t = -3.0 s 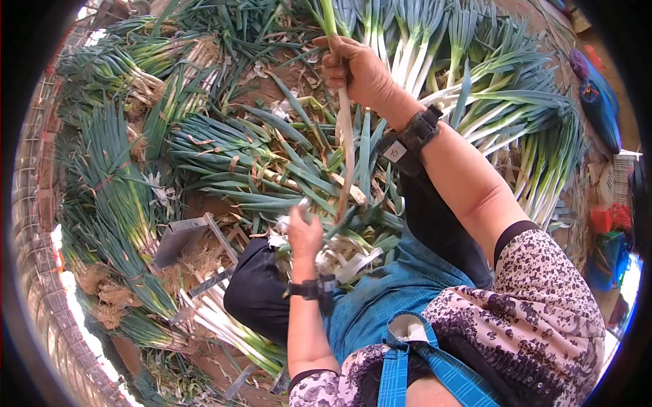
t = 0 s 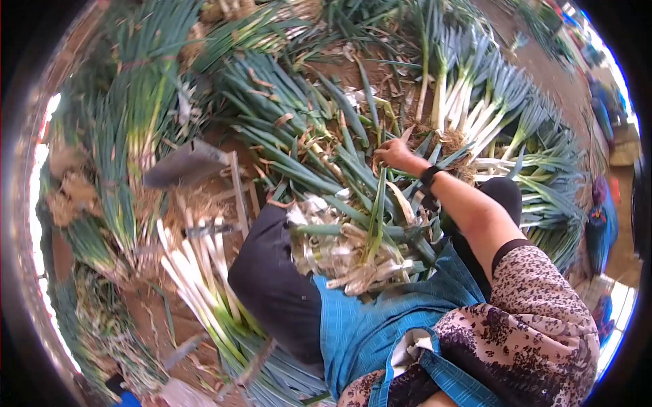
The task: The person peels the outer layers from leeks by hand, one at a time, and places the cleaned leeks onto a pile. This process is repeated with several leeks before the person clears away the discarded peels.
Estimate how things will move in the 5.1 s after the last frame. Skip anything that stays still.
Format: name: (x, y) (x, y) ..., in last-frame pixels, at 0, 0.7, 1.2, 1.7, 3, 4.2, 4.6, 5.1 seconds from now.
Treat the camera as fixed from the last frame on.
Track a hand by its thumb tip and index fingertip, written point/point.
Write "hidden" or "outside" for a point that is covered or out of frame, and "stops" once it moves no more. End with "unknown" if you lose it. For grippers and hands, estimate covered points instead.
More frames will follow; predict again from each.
thick leek with fanned leaves: (310, 144) (301, 125) (310, 99) (344, 180) (439, 103) (436, 132) (444, 124) (443, 126)

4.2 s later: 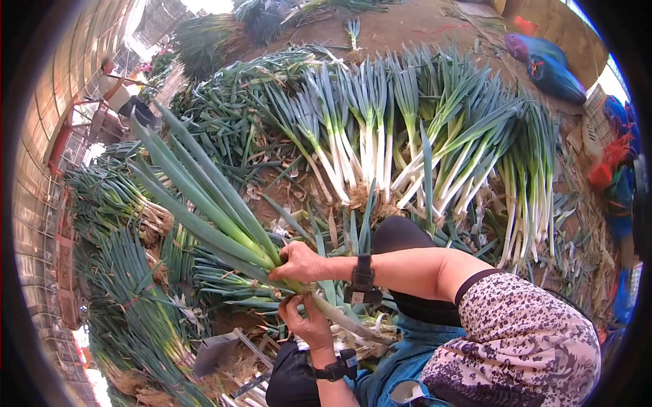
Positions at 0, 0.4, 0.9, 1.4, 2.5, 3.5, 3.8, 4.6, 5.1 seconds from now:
thick leek with fanned leaves: (279, 273) (285, 257) (287, 256) (286, 260) (286, 264) (291, 247) (294, 239) (284, 259) (290, 264)
left hand: (308, 297)/(303, 297) (306, 286)/(301, 287) (319, 300)/(296, 291) (304, 288)/(301, 287) (302, 287)/(299, 287) (339, 304)/(345, 307) (328, 311)/(316, 305) (320, 320)/(310, 317) (322, 312)/(321, 311)
right hand: (274, 276)/(284, 270) (272, 252)/(279, 246) (273, 251)/(277, 243) (271, 255)/(275, 251) (270, 247)/(270, 251) (268, 236)/(266, 235) (268, 216)/(270, 210) (273, 260)/(271, 224) (276, 262)/(276, 229)

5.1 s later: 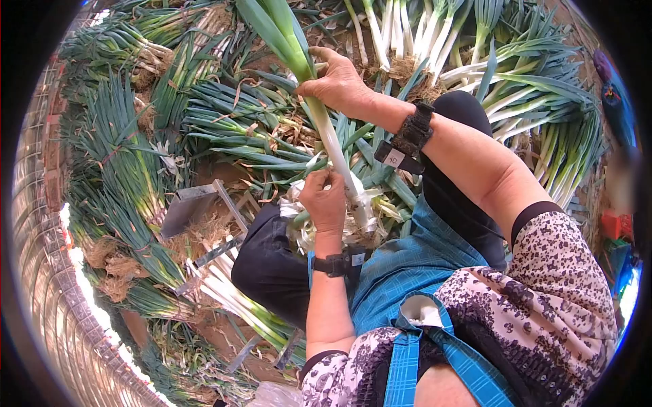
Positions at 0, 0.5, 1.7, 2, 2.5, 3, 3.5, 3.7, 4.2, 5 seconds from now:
thick leek with fanned leaves: (314, 100) (350, 59) (345, 87) (352, 85) (373, 79) (382, 73) (394, 76) (386, 84) (461, 12) hidden
left hand: (333, 174)/(332, 173) (347, 200)/(341, 212) (359, 191)/(353, 185) (330, 183)/(336, 179) (343, 225)/(339, 227) (304, 224)/(278, 192) (363, 229)/(393, 226) (369, 243)/(382, 250) (309, 206)/(306, 204) (299, 169)/(296, 167)
right hand: (298, 91)/(310, 52) (333, 30)/(339, 18) (324, 27)/(315, 40) (341, 18)/(335, 32) (386, 2)/(379, 8) (387, 10)/(375, 26) (400, 24)/(400, 31) (383, 26)/(388, 32) outside (311, 177)/(309, 175)

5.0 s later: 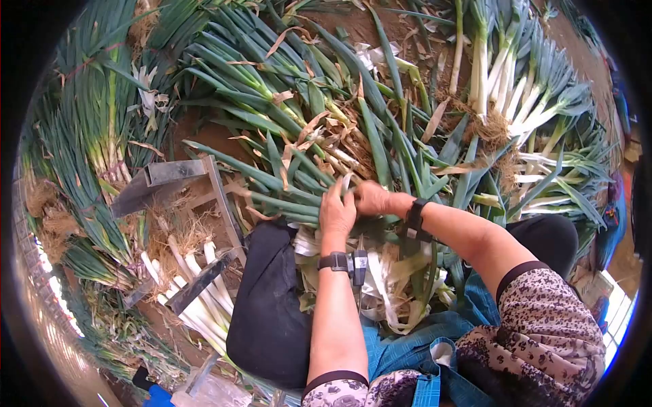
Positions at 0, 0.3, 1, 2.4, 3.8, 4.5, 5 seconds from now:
leek with long white stalk: (312, 146) (300, 134) (377, 219) (509, 173) (557, 176) (560, 208) (521, 148)
stripped leek skin with leaf: hidden hidden hidden hidden hidden (468, 378) (436, 393)
left hand: (347, 192)/(339, 184) (356, 216)/(340, 207) (342, 181)/(357, 177) (424, 282)/(403, 279) (479, 324)/(470, 292) (461, 376)/(463, 371) outside
right hand: (354, 206)/(348, 197) (346, 169)/(350, 159) (408, 329)/(404, 311) (549, 164)/(536, 143) (595, 122)/(586, 118) (555, 113)/(554, 110) (557, 113)/(557, 103)

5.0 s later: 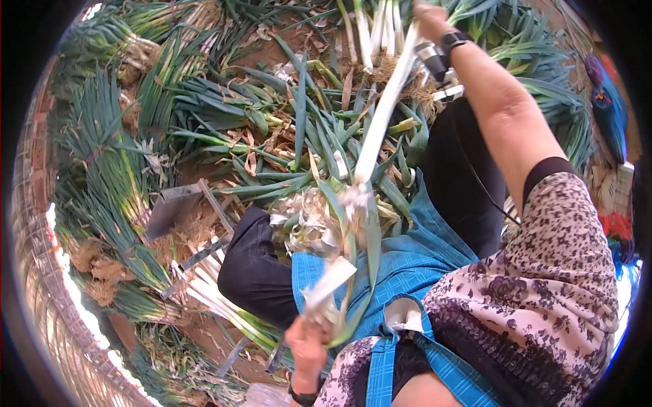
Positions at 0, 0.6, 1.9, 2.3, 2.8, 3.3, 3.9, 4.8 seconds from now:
leek with long white stalk: (402, 67) (431, 27) hidden hidden hidden hidden hidden hidden
leek with brown-stained stalk: hidden hidden (259, 155) (281, 157) (291, 149) (278, 112) (300, 100) (273, 80)
stripped leek skin with leaf: (344, 290) (321, 156) hidden hidden hidden hidden hidden hidden
long green leek leaf: hidden hidden hidden hidden hidden (214, 60) (248, 105) hidden
left hand: (308, 311)/(322, 313) (350, 181)/(327, 165) (252, 150)/(258, 154) (263, 157)/(281, 157) (277, 150)/(293, 144) (260, 119)/(253, 118) (294, 155)/(303, 165) (287, 106)/(281, 106)
right hand: (410, 17)/(406, 11) outside (292, 198)/(301, 196) (284, 158)/(297, 160) (311, 141)/(329, 146) (264, 98)/(271, 108) (282, 79)/(287, 85) (276, 81)/(264, 74)

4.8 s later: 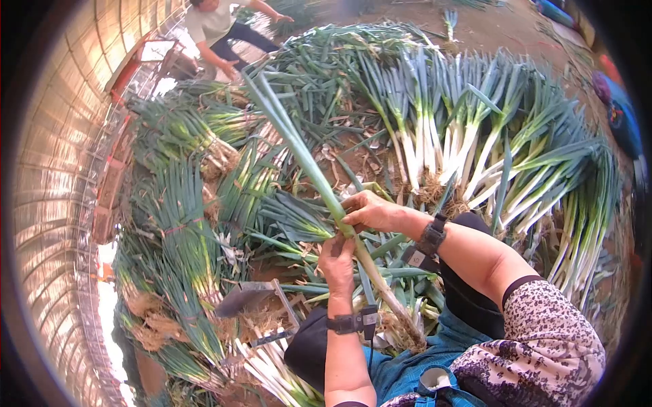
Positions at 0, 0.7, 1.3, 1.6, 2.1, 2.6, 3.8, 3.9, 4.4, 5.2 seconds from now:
leek with brown-stained stalk: (341, 220) (347, 229) (348, 229) (352, 235) (355, 263) (355, 250) (351, 254) (349, 253) (359, 234) (336, 253)
left hand: (351, 239)/(347, 238) (351, 247)/(351, 247) (339, 239)/(347, 235) (348, 242)/(354, 232) (362, 280)/(366, 276) (370, 268)/(367, 277) (342, 258)/(353, 245) (342, 256)/(354, 245) (396, 299)/(388, 300) (369, 283)/(363, 282)
right hand: (343, 222)/(334, 214) (347, 229)/(340, 222) (341, 223)/(340, 217) (346, 232)/(347, 220) (348, 268)/(346, 248) (357, 256)/(356, 243) (342, 247)/(334, 237) (342, 249)/(334, 238) (345, 228)/(340, 219) (331, 260)/(329, 251)

